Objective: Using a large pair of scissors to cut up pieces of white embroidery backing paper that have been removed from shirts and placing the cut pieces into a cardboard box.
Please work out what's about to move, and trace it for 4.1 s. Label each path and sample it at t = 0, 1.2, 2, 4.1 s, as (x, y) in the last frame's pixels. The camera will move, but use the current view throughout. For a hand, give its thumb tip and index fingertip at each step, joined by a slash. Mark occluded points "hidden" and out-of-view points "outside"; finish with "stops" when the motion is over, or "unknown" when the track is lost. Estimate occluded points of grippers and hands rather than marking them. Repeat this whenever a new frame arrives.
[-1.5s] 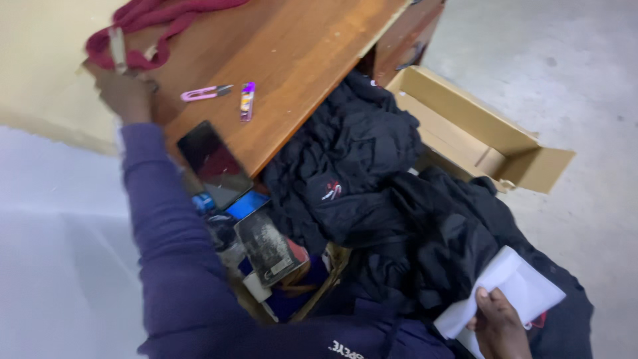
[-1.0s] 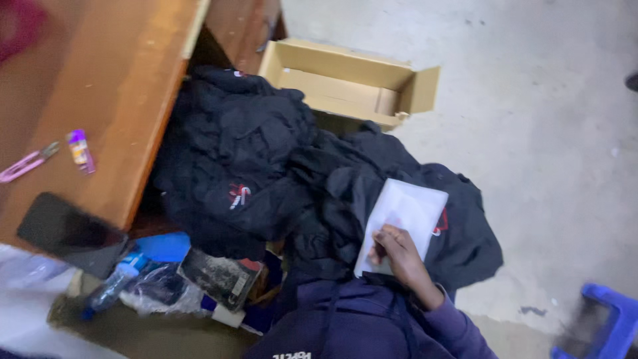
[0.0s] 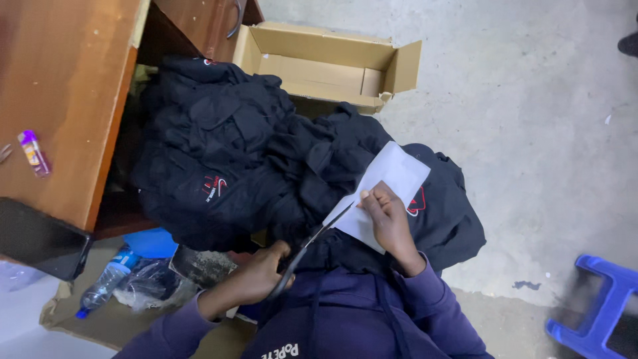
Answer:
large black-handled scissors: (311, 240) (326, 246) (332, 224) (327, 232)
black embroidered shirt: (334, 175) (318, 169) (318, 164) (328, 162)
white backing paper piece: (384, 192) (382, 188) (371, 197) (391, 221)
left hand: (292, 286)/(289, 268) (307, 288)/(299, 274) (320, 268)/(315, 258) (295, 263)/(290, 251)
right hand: (367, 196)/(365, 213) (365, 204)/(376, 224) (351, 228)/(355, 235) (397, 209)/(385, 202)

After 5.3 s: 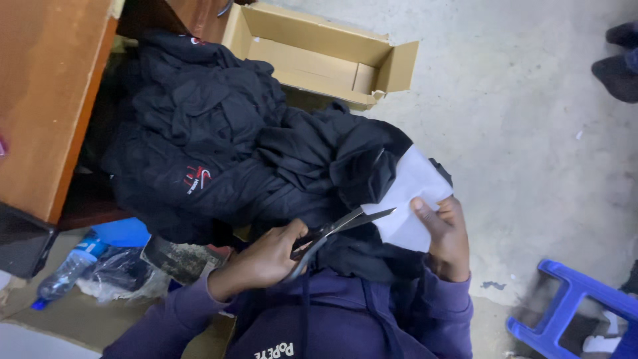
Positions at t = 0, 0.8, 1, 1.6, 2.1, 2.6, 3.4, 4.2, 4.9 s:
large black-handled scissors: (328, 230) (327, 228) (327, 227) (303, 247) (310, 254) (314, 256) (330, 244) outside (245, 78)
black embroidered shirt: (334, 170) (327, 165) (330, 164) (348, 174) (335, 176) (336, 177) (349, 178) (338, 52) outside
white backing paper piece: (411, 201) (370, 222) (367, 224) (410, 244) (370, 249) (352, 266) (340, 273) (436, 203) (367, 82)
left hand: (308, 269)/(305, 246) (307, 265)/(302, 249) (306, 264)/(295, 254) (262, 275)/(266, 256) (276, 288)/(275, 269) (274, 289)/(271, 273) (315, 272)/(294, 260) outside (247, 105)/(253, 104)
right hand: (411, 199)/(405, 200) (370, 240)/(384, 210) (369, 239)/(373, 222) (412, 235)/(427, 252) (366, 246)/(368, 225) (347, 264)/(363, 278) (342, 272)/(345, 277) (432, 200)/(436, 181) (363, 71)/(357, 59)

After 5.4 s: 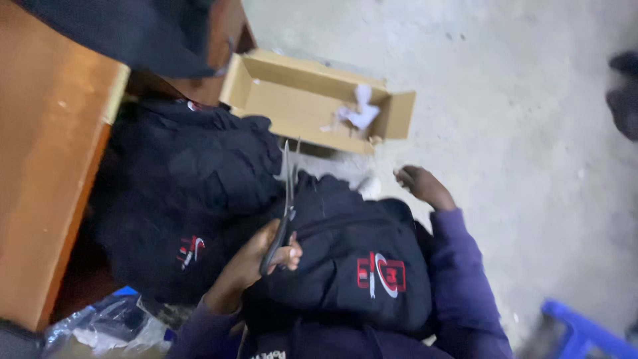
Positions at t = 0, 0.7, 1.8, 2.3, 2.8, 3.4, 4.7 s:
large black-handled scissors: (289, 207) (347, 274) (303, 236) (304, 234) (320, 253) (334, 259) (353, 320)
black embroidered shirt: (349, 259) (363, 253) (357, 262) (358, 278) (322, 202) (300, 216) (327, 232)
white backing paper piece: hidden hidden (352, 303) (350, 244) (386, 241) (380, 283) (428, 267)
left hand: (299, 259)/(294, 243) (366, 334)/(354, 309) (326, 295)/(317, 265) (326, 265)/(329, 263) (303, 286)/(296, 268) (342, 290)/(322, 265) outside/(330, 339)
right hand: (390, 177)/(391, 184) (385, 328)/(398, 298) (347, 292)/(345, 288) (376, 246)/(371, 261) (399, 245)/(401, 232) (406, 273)/(403, 259) (433, 269)/(423, 266)

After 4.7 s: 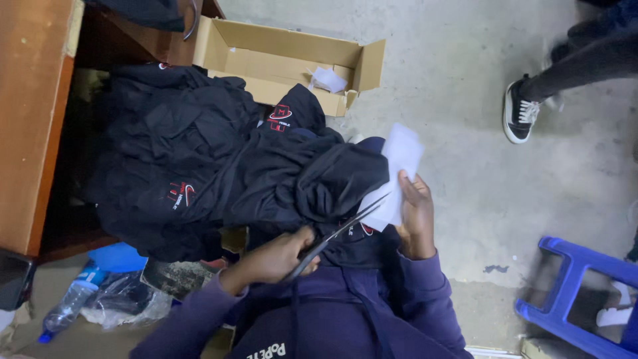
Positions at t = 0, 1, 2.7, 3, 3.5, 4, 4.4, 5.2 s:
large black-handled scissors: (331, 236) (330, 240) (325, 242) (317, 248) (328, 244) (335, 244) (340, 244) (319, 216)
black embroidered shirt: (309, 179) (301, 178) (293, 184) (304, 179) (303, 180) (295, 181) (294, 182) (289, 177)
white backing paper piece: (396, 175) (385, 183) (382, 224) (435, 216) (404, 208) (392, 217) (389, 227) (385, 212)
left hand: (318, 272)/(311, 257) (318, 280)/(308, 260) (295, 259)/(297, 238) (284, 284)/(290, 265) (304, 287)/(306, 268) (313, 286)/(308, 264) (321, 282)/(313, 265) (301, 238)/(295, 228)
right hand: (400, 174)/(392, 175) (384, 198)/(380, 192) (432, 212)/(383, 206) (431, 218)/(426, 212) (398, 217)/(398, 196) (388, 230)/(388, 210) (383, 242)/(383, 222) (388, 207)/(374, 208)

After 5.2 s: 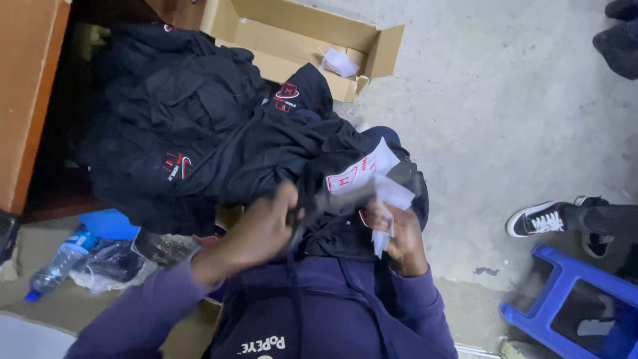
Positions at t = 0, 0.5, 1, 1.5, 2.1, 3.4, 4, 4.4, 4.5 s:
large black-handled scissors: (321, 203) (404, 192) (347, 167) (384, 205) (302, 254) (315, 236) (313, 234) (292, 235) (282, 216)
black embroidered shirt: (294, 160) (313, 144) (304, 157) (308, 166) (312, 171) (300, 165) (297, 163) (304, 166) (310, 166)
white backing paper piece: (389, 207) (390, 213) (413, 193) (397, 215) (396, 210) (358, 222) (364, 238) (388, 234) (412, 222)
left hand: (299, 224)/(294, 213) (376, 216)/(379, 189) (363, 219)/(354, 197) (369, 247)/(365, 221) (273, 279)/(274, 264) (288, 273)/(287, 254) (265, 250)/(275, 240) (258, 253)/(264, 231) (259, 244)/(261, 225)
right hand: (392, 203)/(378, 202) (402, 182)/(377, 198) (408, 200)/(409, 198) (377, 216)/(390, 208) (391, 214)/(383, 213) (334, 242)/(339, 257) (381, 219)/(358, 211) (383, 221)/(382, 214) (402, 208)/(410, 208)

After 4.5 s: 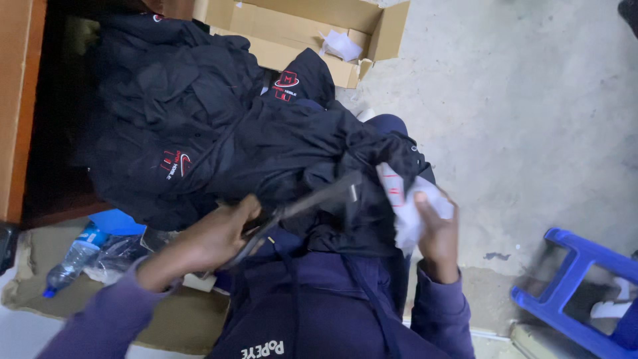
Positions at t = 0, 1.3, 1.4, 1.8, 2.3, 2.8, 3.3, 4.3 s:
large black-handled scissors: (281, 214) (274, 250) (276, 248) (296, 235) (293, 240) (301, 232) (306, 140) hidden
black embroidered shirt: (309, 160) (296, 152) (297, 153) (293, 154) (293, 155) (289, 152) (282, 147) (55, 19)
white backing paper piece: (419, 211) (366, 214) (362, 217) (349, 231) (333, 240) (316, 248) (371, 191) (298, 33)
left hand: (259, 245)/(261, 225) (246, 284)/(247, 269) (251, 279)/(249, 265) (266, 269)/(260, 250) (259, 277)/(257, 257) (271, 266)/(268, 247) (318, 172)/(298, 152) outside
right hand: (408, 198)/(416, 197) (360, 212)/(363, 193) (356, 217)/(358, 201) (342, 234)/(342, 227) (324, 244)/(331, 247) (310, 248)/(304, 241) (354, 194)/(379, 161) (313, 4)/(300, 16)

